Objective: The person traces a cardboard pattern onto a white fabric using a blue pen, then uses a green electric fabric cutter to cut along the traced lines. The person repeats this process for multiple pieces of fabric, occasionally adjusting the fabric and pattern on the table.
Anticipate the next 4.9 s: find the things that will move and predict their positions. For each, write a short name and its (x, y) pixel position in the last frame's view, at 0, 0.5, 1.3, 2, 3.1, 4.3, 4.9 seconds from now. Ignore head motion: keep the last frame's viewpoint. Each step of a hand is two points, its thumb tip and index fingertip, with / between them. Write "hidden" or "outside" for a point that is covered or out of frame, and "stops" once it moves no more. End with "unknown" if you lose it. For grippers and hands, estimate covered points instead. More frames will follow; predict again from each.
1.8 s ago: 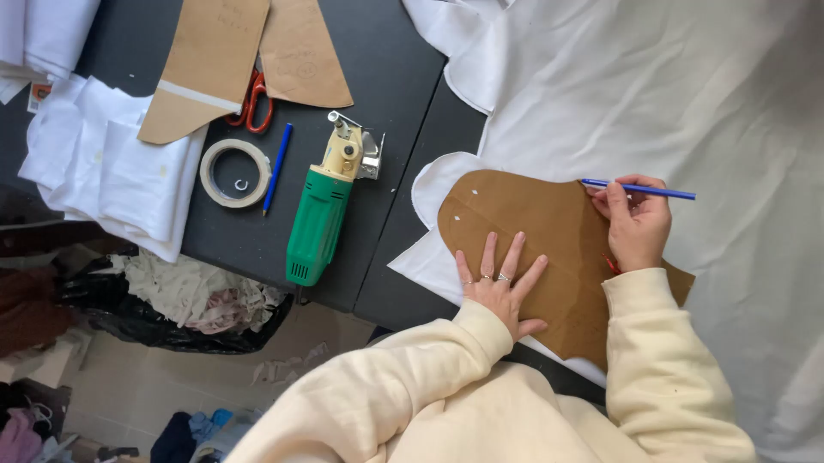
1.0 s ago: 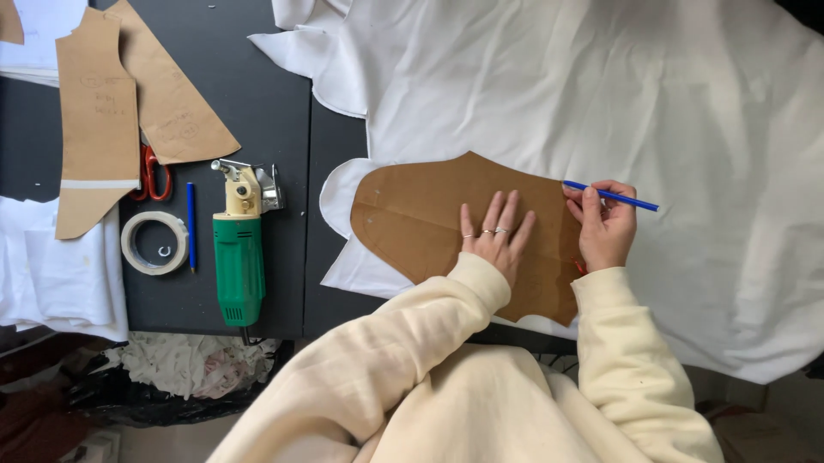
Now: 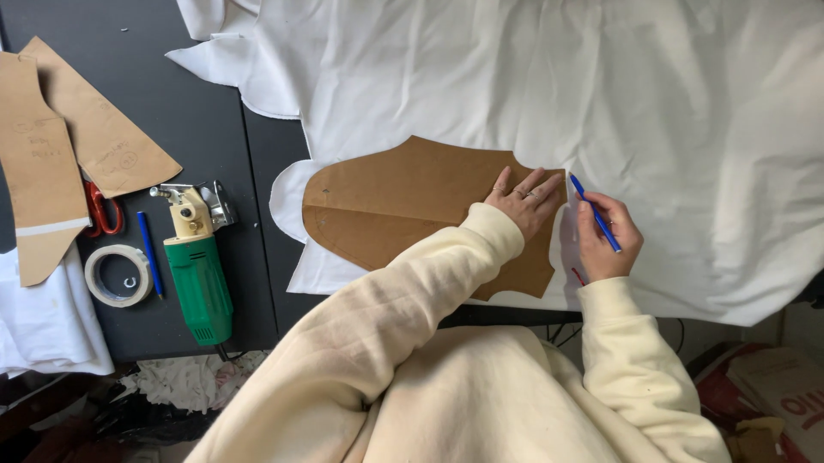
brown cardboard bodysuit pattern: (438, 208) (438, 208) (438, 208) (438, 208) (438, 208) (457, 214) hidden
blue pen: (595, 212) (592, 240) (576, 310) (567, 297) (434, 282) (594, 216) hidden
left hand: (523, 228)/(556, 195) (514, 232)/(557, 205) (537, 274)/(560, 199) (504, 285)/(513, 224) (385, 279)/(387, 230) (334, 232)/(316, 212) (95, 227)/(41, 211)
right hand: (585, 202)/(589, 195) (583, 229)/(586, 221) (567, 300)/(572, 288) (552, 295)/(551, 287) (426, 288)/(419, 280) (569, 218)/(577, 220) unknown

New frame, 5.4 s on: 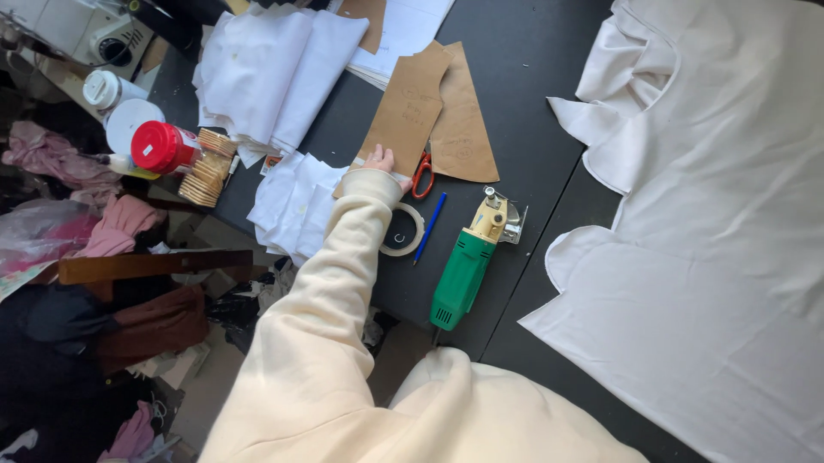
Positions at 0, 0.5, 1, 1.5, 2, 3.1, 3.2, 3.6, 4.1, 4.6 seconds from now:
blue pen: hidden hidden hidden outside outside outside outside outside outside (546, 266)
green electric fabric cutter: (469, 262) (469, 262) (469, 262) (469, 262) (469, 262) (469, 262) (469, 262) (469, 262) (469, 262) (600, 285)
left hand: (407, 186)/(384, 150) (407, 184)/(393, 154) (421, 194)/(412, 166) (529, 262)/(530, 256) (629, 399)/(648, 392) outside outside outside outside (537, 284)/(536, 265)

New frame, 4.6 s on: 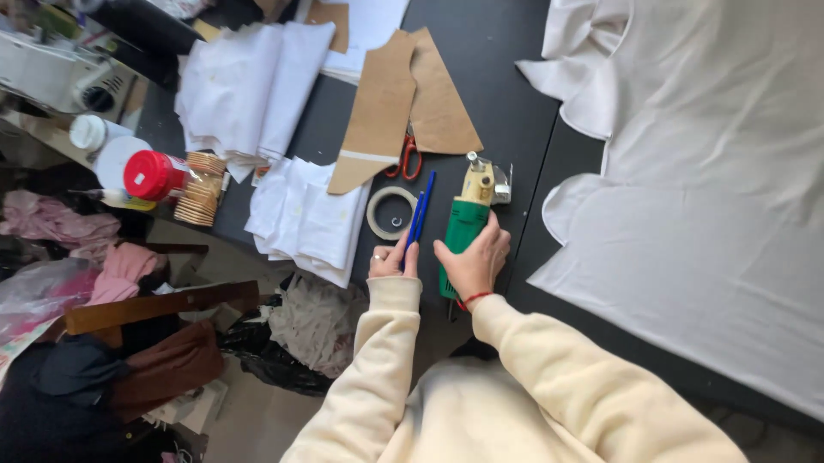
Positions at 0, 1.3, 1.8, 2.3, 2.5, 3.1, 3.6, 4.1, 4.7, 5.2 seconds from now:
blue pen: (412, 231) (436, 249) stops
green electric fabric cutter: (467, 229) (712, 428) (718, 410) (734, 381) (748, 367) (773, 366) (758, 341) (756, 293) (793, 295) (822, 285)
left hand: (414, 251)/(405, 234) (649, 362)/(674, 350) (649, 359)/(673, 349) (647, 358)/(670, 349) (648, 356)/(671, 348) (646, 354)/(672, 343) (645, 349)/(670, 340) (643, 347)/(666, 338) (638, 344)/(657, 331) (644, 335)/(662, 325)
right hand: (438, 246)/(489, 215) (678, 429)/(689, 419) (683, 407)/(691, 405) (699, 379)/(705, 377) (712, 367)/(715, 364) (747, 393)/(747, 365) (720, 358)/(727, 349) (717, 305)/(720, 307) (761, 311)/(762, 305) (776, 301)/(779, 292)

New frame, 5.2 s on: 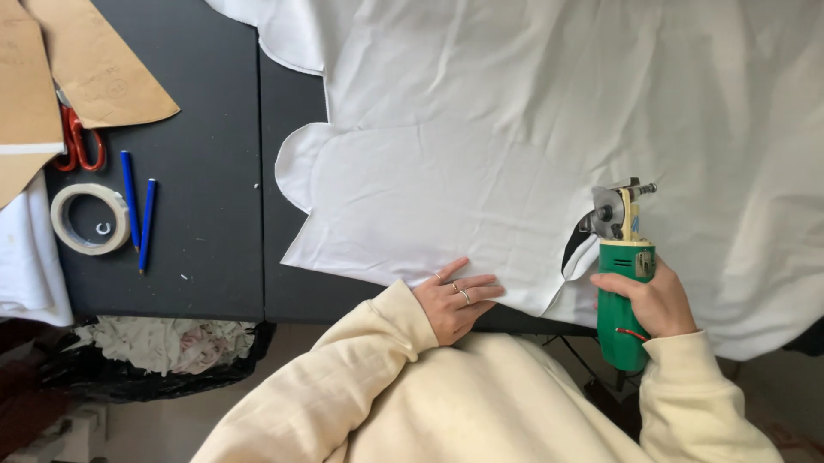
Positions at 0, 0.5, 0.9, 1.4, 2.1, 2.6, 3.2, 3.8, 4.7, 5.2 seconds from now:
green electric fabric cutter: (624, 275) (667, 235) (702, 175) (676, 171) (651, 168) (640, 145) (570, 122) (545, 67) (474, 87) (418, 95)
left hand: (473, 312)/(492, 301) (483, 318)/(495, 309) (479, 311)/(489, 304) (481, 308)/(488, 303) (471, 304)/(478, 299) (448, 299)/(454, 295) (445, 298)/(453, 292) (441, 299)/(449, 291) (438, 300)/(449, 291) (434, 301)/(446, 291)
right hand: (604, 277)/(612, 266) (655, 248)/(657, 226) (714, 213)/(694, 163) (686, 208)/(667, 164) (652, 196)/(644, 158) (653, 177)/(633, 130) (581, 157)/(566, 119) (576, 96)/(548, 60) (503, 117)/(472, 83) (446, 128)/(420, 91)

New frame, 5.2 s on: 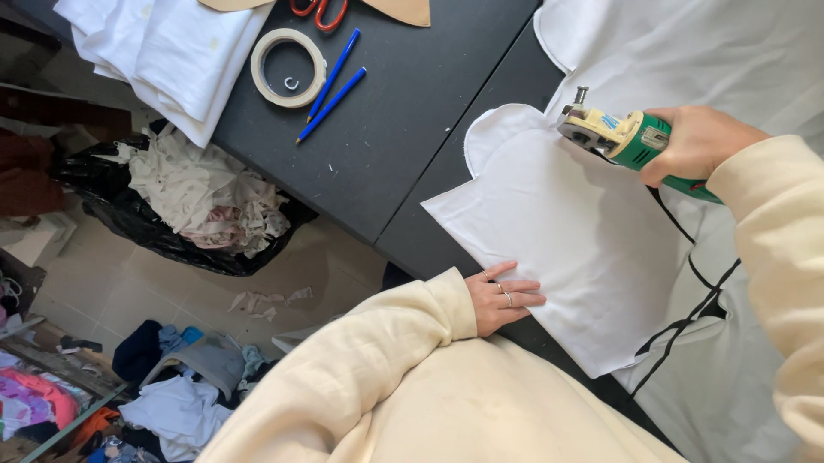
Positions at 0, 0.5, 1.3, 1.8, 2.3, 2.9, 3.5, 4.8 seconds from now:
green electric fabric cutter: (639, 141) (611, 131) (695, 457) (701, 435) (686, 413) (660, 373) (650, 386) (553, 314)
left hand: (505, 313)/(521, 311) (505, 315)/(521, 313) (576, 382)/(602, 378) (583, 393)/(612, 387) (582, 390)/(608, 388) (582, 385)/(606, 382) (581, 392)/(600, 390) (452, 255)/(466, 250)
right hand: (650, 182)/(634, 140) (626, 172)/(616, 132) outside/(697, 431) (690, 460)/(691, 407) (679, 437)/(679, 389) (665, 406)/(657, 353) (646, 412)/(644, 364) (545, 342)/(554, 303)

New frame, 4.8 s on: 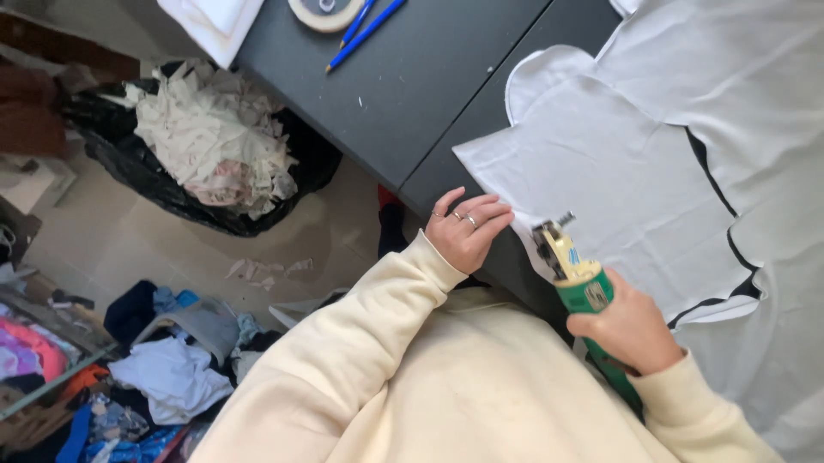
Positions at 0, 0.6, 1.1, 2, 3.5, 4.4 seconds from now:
green electric fabric cutter: (583, 293) (544, 319) (552, 296) (531, 229) (538, 152) (582, 184)
white fabric scrap strip: hidden hidden hidden (497, 161) (487, 84) (385, 175)
left hand: (491, 222)/(508, 218) (499, 244)/(510, 244) (494, 244)/(503, 245) (466, 171)/(480, 155) (442, 78)/(445, 77) (305, 124)/(311, 118)
right hand: (573, 320)/(584, 283) (518, 333)/(542, 315) (531, 306)/(551, 281) (508, 234)/(532, 221) (550, 116)/(533, 145) (564, 175)/(589, 160)

